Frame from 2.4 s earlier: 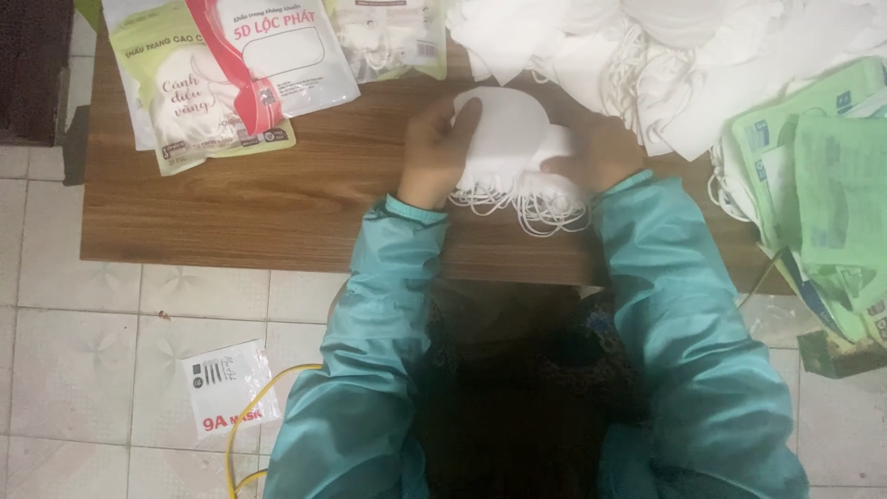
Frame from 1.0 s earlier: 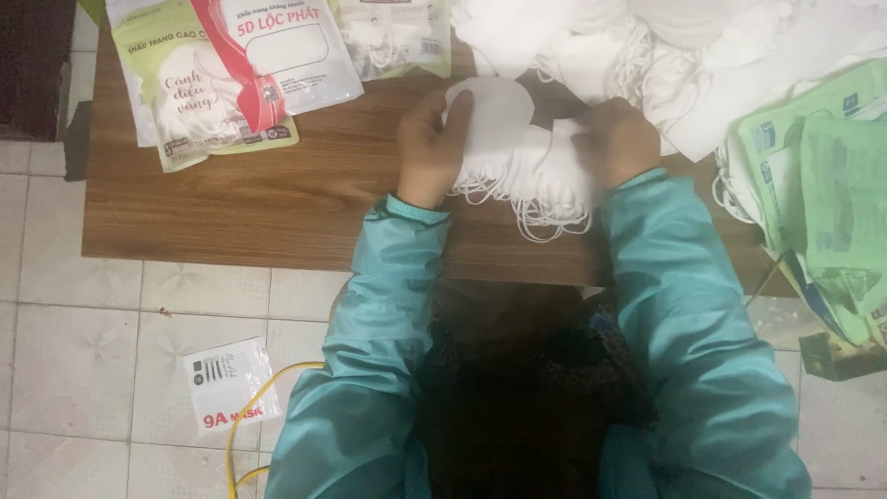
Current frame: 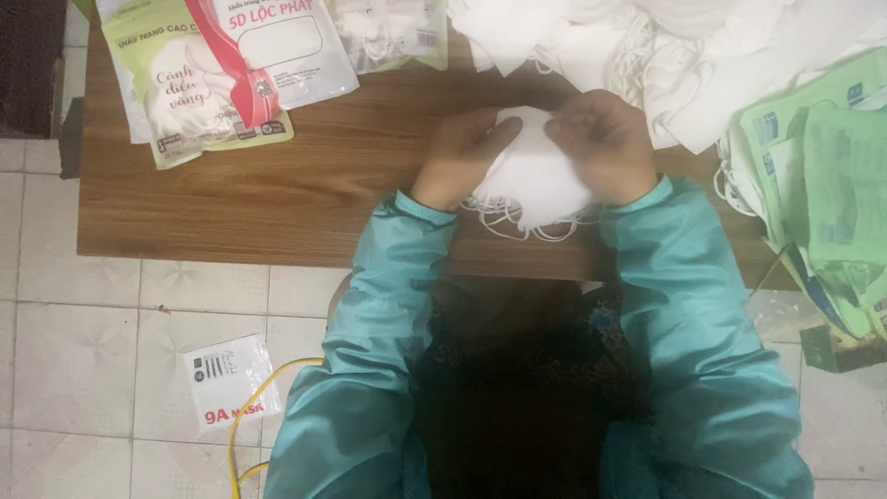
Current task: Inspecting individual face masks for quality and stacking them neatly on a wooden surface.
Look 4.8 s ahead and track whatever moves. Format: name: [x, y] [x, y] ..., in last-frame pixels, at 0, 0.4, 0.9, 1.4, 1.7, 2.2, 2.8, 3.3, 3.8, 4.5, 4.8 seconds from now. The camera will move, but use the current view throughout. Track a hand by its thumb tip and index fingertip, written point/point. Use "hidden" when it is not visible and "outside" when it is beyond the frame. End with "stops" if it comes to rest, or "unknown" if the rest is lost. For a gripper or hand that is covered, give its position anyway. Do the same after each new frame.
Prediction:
stack of white face masks: [502, 166] [503, 172] [498, 136] [495, 134] [496, 135] [495, 136] [494, 134] [491, 131] [497, 138] [505, 165] [505, 170]
white face mask: [535, 166] [533, 171] [507, 130] [503, 127] [504, 128] [503, 129] [502, 128] [497, 126] hidden hidden hidden
white face mask: hidden hidden [566, 162] [566, 162] [566, 162] [566, 162] [569, 162] [583, 156] [559, 165] [537, 169] [536, 175]
left hand: [514, 120]/[527, 122] [524, 128]/[534, 137] [479, 99]/[489, 91] [474, 94]/[488, 88] [474, 95]/[491, 88] [474, 95]/[488, 87] [473, 96]/[487, 87] [473, 96]/[483, 85] [492, 101]/[492, 97] [523, 118]/[521, 124] [538, 128]/[531, 128]
right hand: [550, 123]/[555, 120] [542, 128]/[546, 124] [559, 123]/[560, 108] [545, 158]/[554, 111] [547, 159]/[557, 107] [547, 161]/[575, 114] [557, 153]/[579, 116] [589, 131]/[598, 106] [560, 137]/[566, 124] [538, 137]/[545, 128] [534, 140]/[542, 130]

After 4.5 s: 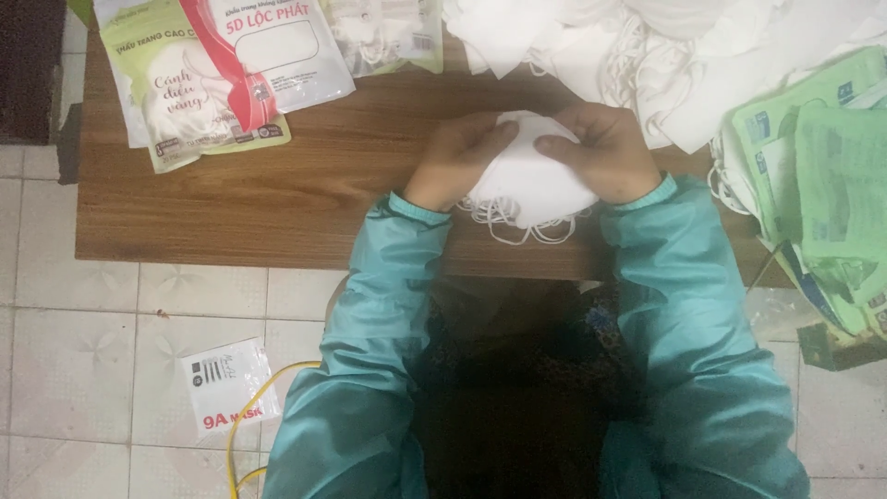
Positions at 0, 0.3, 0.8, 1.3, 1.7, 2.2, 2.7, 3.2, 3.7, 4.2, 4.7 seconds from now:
stack of white face masks: [502, 166] [502, 171] [497, 144] [493, 145] [484, 135] [498, 161] [488, 135] stops
white face mask: [534, 169] [532, 175] [507, 134] [501, 138] [490, 130] hidden hidden hidden hidden hidden hidden
white face mask: hidden hidden [560, 168] [560, 168] [588, 131] [537, 161] [511, 136] [500, 139] stops
left hand: [519, 119]/[518, 125] [534, 129]/[528, 130] [478, 106]/[477, 87] [465, 110]/[484, 103] [464, 108]/[471, 91] [510, 122]/[503, 111] [473, 91]/[478, 89] [475, 93]/[484, 95] [474, 92]/[474, 96] [473, 90]/[483, 87] [470, 91]/[480, 87]
right hand: [535, 138]/[541, 129] [530, 141]/[538, 131] [556, 126]/[564, 116] [553, 157]/[565, 123] [609, 110]/[620, 111] [552, 136]/[552, 121] [581, 116]/[594, 106] [574, 126]/[588, 111] [612, 105]/[615, 109] [586, 129]/[591, 127] [591, 127]/[594, 124]

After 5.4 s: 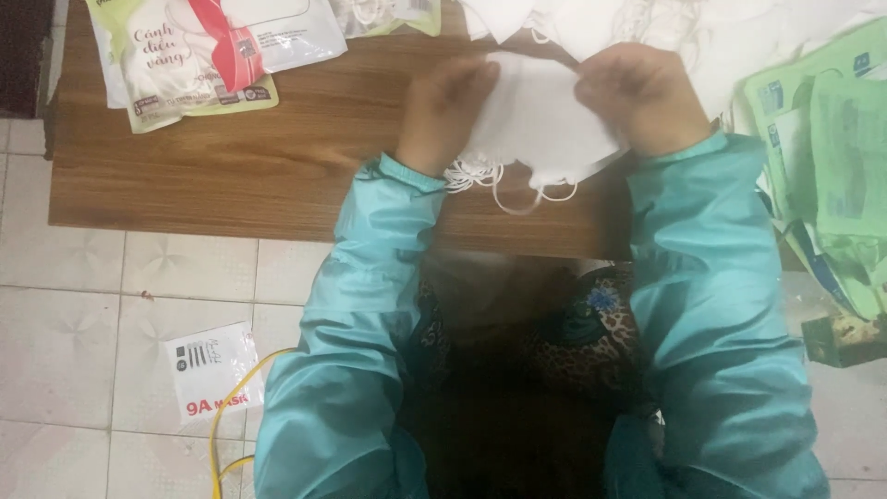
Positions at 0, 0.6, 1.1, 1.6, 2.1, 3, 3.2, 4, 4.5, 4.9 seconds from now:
stack of white face masks: [488, 118] [491, 129] [495, 123] [498, 111] [495, 108] [488, 103] [482, 96] [492, 121] [496, 104] [496, 103]
white face mask: [545, 118] [541, 124] [523, 118] [507, 105] [504, 102] [495, 97] [487, 90] hidden hidden hidden
white face mask: hidden hidden hidden [573, 130] [579, 120] [583, 106] [587, 89] [527, 121] [505, 97] [506, 97]
left hand: [494, 74]/[496, 64] [509, 87]/[509, 68] [497, 72]/[500, 64] [475, 61]/[481, 51] [472, 58]/[477, 50] [461, 54]/[472, 43] [452, 49]/[456, 36] [505, 78]/[502, 71] [468, 58]/[476, 46] [468, 59]/[472, 46]
right hand: [578, 88]/[578, 77] [558, 91]/[559, 83] [553, 87]/[551, 73] [567, 119]/[569, 76] [606, 97]/[608, 89] [604, 76]/[618, 84] [622, 53]/[618, 53] [538, 89]/[540, 85] [577, 95]/[595, 99] [584, 109]/[607, 102]

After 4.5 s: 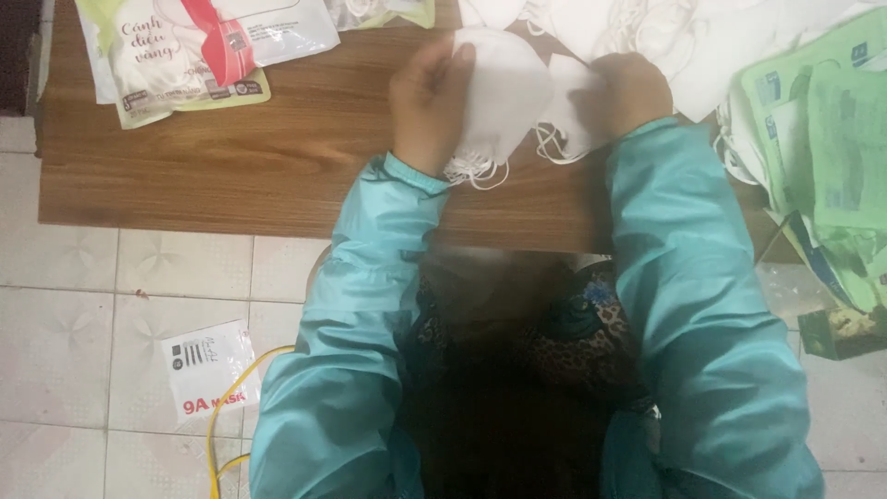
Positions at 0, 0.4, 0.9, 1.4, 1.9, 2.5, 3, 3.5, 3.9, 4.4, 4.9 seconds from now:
stack of white face masks: [495, 97] [495, 97] [492, 95] [487, 93] [471, 68] [492, 111] [496, 112] [493, 90] [492, 92] [489, 90] [482, 84]
white face mask: [504, 90] [505, 90] [502, 88] [495, 86] [477, 57] hidden hidden hidden hidden hidden hidden
white face mask: [572, 107] [572, 107] [569, 114] [570, 106] [587, 71] [529, 114] [526, 115] [502, 83] [503, 85] [498, 83] [488, 77]
white face mask: hidden hidden hidden hidden hidden hidden hidden [575, 114] [575, 114] [565, 110] [589, 66]
left hand: [466, 50]/[475, 38] [467, 52]/[470, 38] [462, 47]/[474, 32] [458, 47]/[464, 32] [420, 31]/[410, 12] [491, 68]/[482, 56] [500, 67]/[502, 60] [458, 44]/[461, 28] [452, 45]/[458, 25] [450, 42]/[456, 23] [442, 39]/[445, 20]
right hand: [577, 88]/[594, 93] [584, 102]/[607, 95] [602, 90]/[609, 86] [604, 78]/[607, 81] [642, 28]/[644, 14] [555, 67]/[555, 64] [548, 71]/[548, 66] [583, 68]/[585, 73] [571, 114]/[537, 37] [577, 105]/[589, 95] [615, 41]/[612, 35]

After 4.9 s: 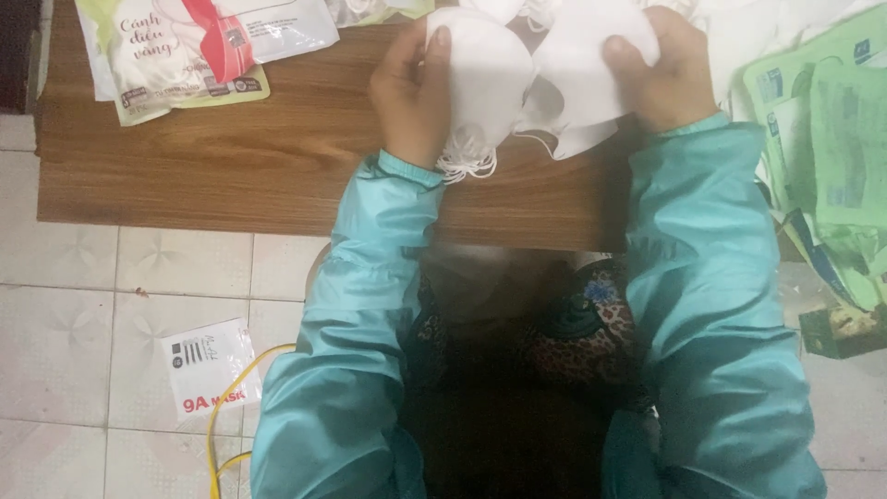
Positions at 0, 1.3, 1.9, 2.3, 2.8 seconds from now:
stack of white face masks: [481, 80] [506, 101] [501, 93] [500, 92] [490, 84]
white face mask: [588, 62] [526, 90] [510, 85] [509, 84] [496, 77]
white face mask: [582, 136] [582, 136] [582, 136] [565, 119] [590, 57]
left hand: [440, 36]/[444, 16] [500, 70]/[485, 16] [475, 64]/[485, 50] [473, 67]/[482, 52] [465, 55]/[470, 44]
right hand: [614, 38]/[611, 32] [533, 82]/[543, 81] [570, 98]/[570, 73] [571, 107]/[585, 96] [611, 35]/[629, 35]

